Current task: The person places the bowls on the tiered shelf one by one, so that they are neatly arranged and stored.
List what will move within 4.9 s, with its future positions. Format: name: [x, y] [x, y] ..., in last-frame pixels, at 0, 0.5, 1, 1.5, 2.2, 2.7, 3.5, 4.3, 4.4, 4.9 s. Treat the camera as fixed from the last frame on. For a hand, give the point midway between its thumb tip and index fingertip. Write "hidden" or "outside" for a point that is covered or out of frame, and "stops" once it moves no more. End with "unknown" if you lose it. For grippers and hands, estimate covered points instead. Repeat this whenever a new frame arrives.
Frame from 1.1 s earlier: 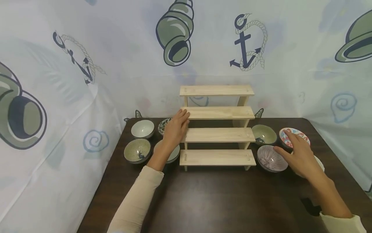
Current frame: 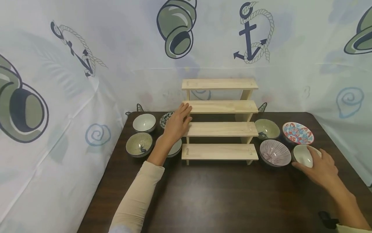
white bowl with dark rim: [306, 157] [308, 158] [308, 158] [313, 162] [315, 157] [310, 148] [297, 133] [285, 123] [284, 122] [274, 115]
right hand: [296, 153] [297, 156] [299, 157] [309, 160] [311, 155] [305, 145] [290, 128] [278, 119] [277, 118] [266, 111]

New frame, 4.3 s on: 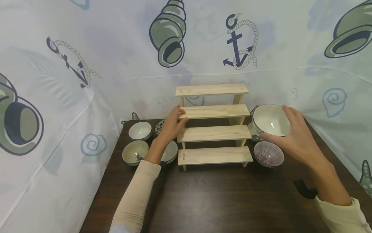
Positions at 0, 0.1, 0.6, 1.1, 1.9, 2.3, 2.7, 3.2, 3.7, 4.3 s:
white bowl with dark rim: [271, 122] [270, 121] [260, 115] [248, 110] [229, 103] [222, 101] [216, 100] [209, 97] [203, 94] [199, 90]
right hand: [267, 119] [266, 118] [255, 112] [243, 107] [225, 101] [218, 99] [212, 98] [205, 94] [199, 92] [195, 88]

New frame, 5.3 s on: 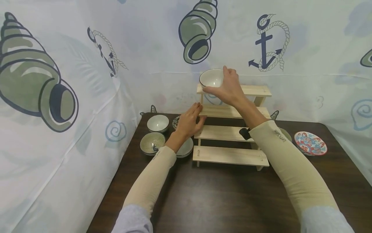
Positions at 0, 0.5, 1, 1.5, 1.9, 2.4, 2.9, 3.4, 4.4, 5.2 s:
right hand: [210, 77] [207, 75] [208, 75] [209, 73] [216, 73] [228, 76] unknown

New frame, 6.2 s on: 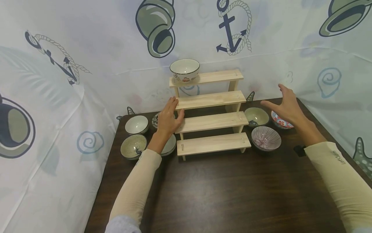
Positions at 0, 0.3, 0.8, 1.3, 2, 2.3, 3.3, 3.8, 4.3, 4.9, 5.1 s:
red and blue floral bowl: [282, 121] [282, 121] [282, 121] [282, 121] [283, 116] [283, 115] [288, 117] [291, 115] [294, 111] [306, 106] [302, 104]

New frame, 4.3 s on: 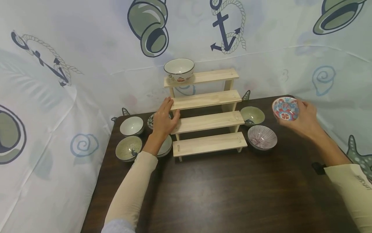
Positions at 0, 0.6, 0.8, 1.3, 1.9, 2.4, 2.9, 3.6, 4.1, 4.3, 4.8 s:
red and blue floral bowl: [287, 109] [285, 107] [282, 105] [273, 102] [261, 97] [252, 92] [245, 87] [235, 80] [229, 75] stops
right hand: [282, 111] [284, 106] [280, 105] [268, 102] [255, 96] [246, 92] [240, 86] [229, 79] [224, 74] [224, 72] [225, 71]

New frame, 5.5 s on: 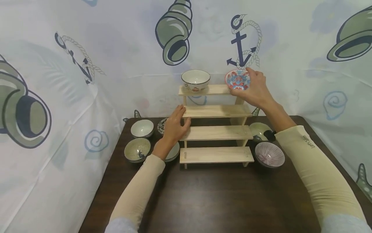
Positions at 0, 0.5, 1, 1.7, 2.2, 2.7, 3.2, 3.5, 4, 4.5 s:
red and blue floral bowl: [238, 81] [236, 78] [236, 77] [231, 78] [230, 79] [233, 78] stops
right hand: [233, 79] [232, 75] [231, 74] [227, 73] [226, 74] [231, 76] [240, 82] [243, 86] [248, 93] [253, 101]

